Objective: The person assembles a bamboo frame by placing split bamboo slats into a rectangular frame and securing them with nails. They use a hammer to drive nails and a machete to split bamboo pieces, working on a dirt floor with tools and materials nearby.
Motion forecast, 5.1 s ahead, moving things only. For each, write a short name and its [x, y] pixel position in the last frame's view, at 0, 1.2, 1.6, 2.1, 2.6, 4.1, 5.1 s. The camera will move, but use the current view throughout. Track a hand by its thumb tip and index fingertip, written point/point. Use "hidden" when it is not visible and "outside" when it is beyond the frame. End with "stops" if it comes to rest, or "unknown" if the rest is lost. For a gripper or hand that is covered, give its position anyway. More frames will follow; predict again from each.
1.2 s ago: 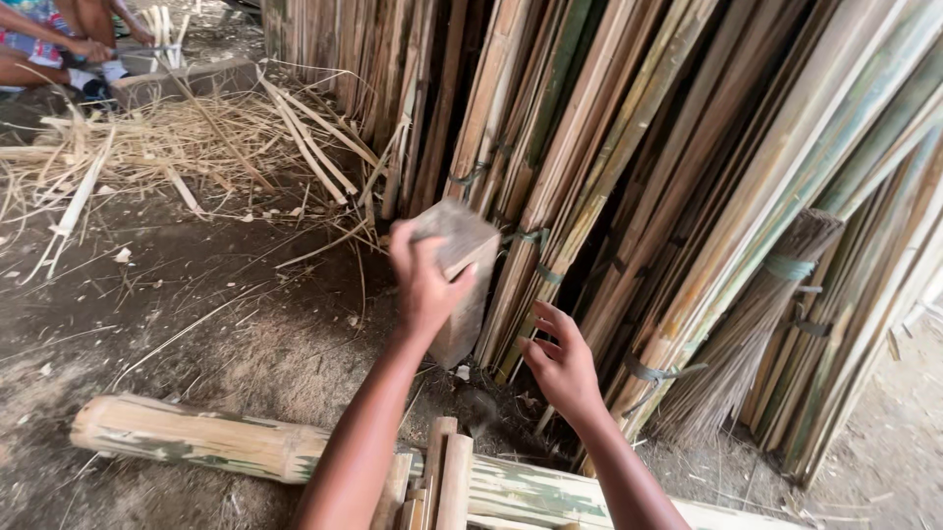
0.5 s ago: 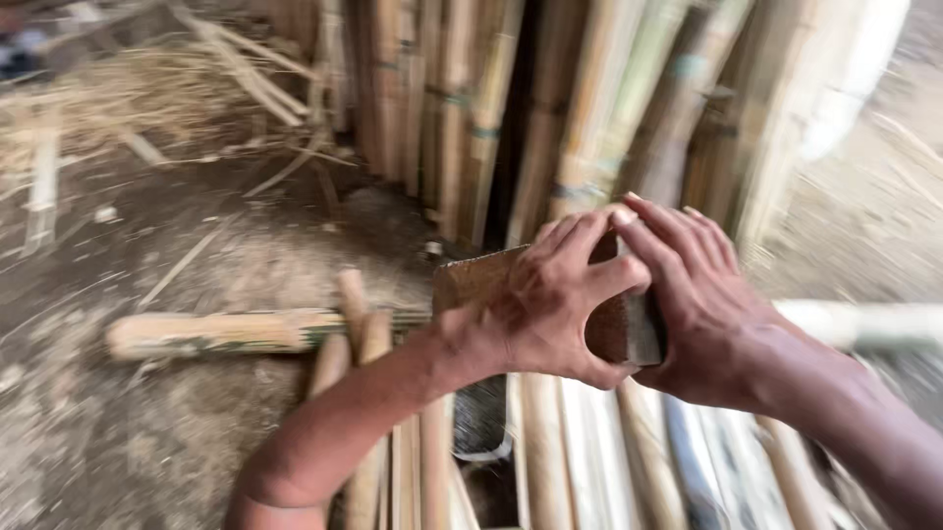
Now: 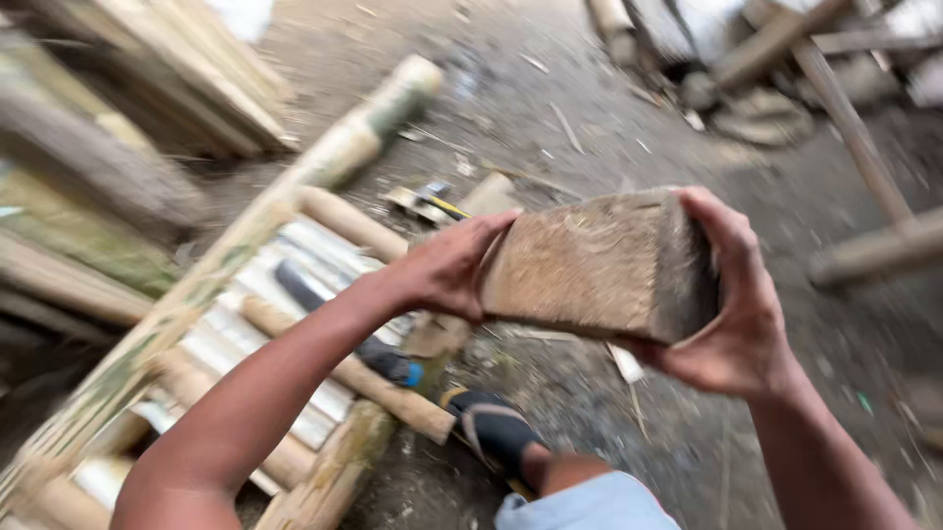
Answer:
rectangular wooden block: [597, 268] [641, 271] [632, 251] [650, 262] [683, 273] [699, 260] [699, 260]
machete with blue-tipped handle: [342, 324] [342, 324] [342, 324] [342, 324] [342, 324] [448, 278] [452, 284]
thin brown bamboo stick: [351, 371] [351, 371] [351, 371] [351, 371] [351, 371] [350, 323] [355, 320]
left hand: [500, 322]/[532, 203] [667, 317]/[645, 240] [633, 323]/[610, 255] [612, 338]/[624, 269] [619, 324]/[661, 257] [360, 294]/[308, 284] [358, 283]/[313, 272]
right hand: [621, 347]/[698, 203] [750, 263]/[741, 192] [704, 256]/[697, 193] [708, 268]/[669, 210] [736, 295]/[724, 222] [470, 319]/[477, 298] [478, 315]/[487, 306]

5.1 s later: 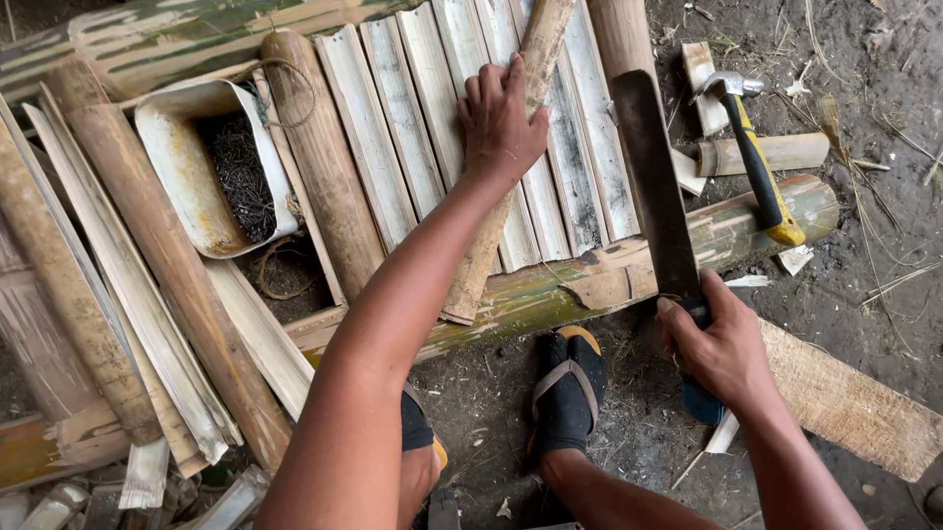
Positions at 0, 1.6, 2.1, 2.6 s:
machete with blue-tipped handle: [670, 247] [566, 262] [601, 259] [682, 278]
thin brown bamboo stick: [505, 152] hidden [486, 194] [491, 187]
right hand: [661, 301]/[668, 292] [603, 273]/[580, 258] [647, 253]/[640, 251] [716, 289]/[716, 275]

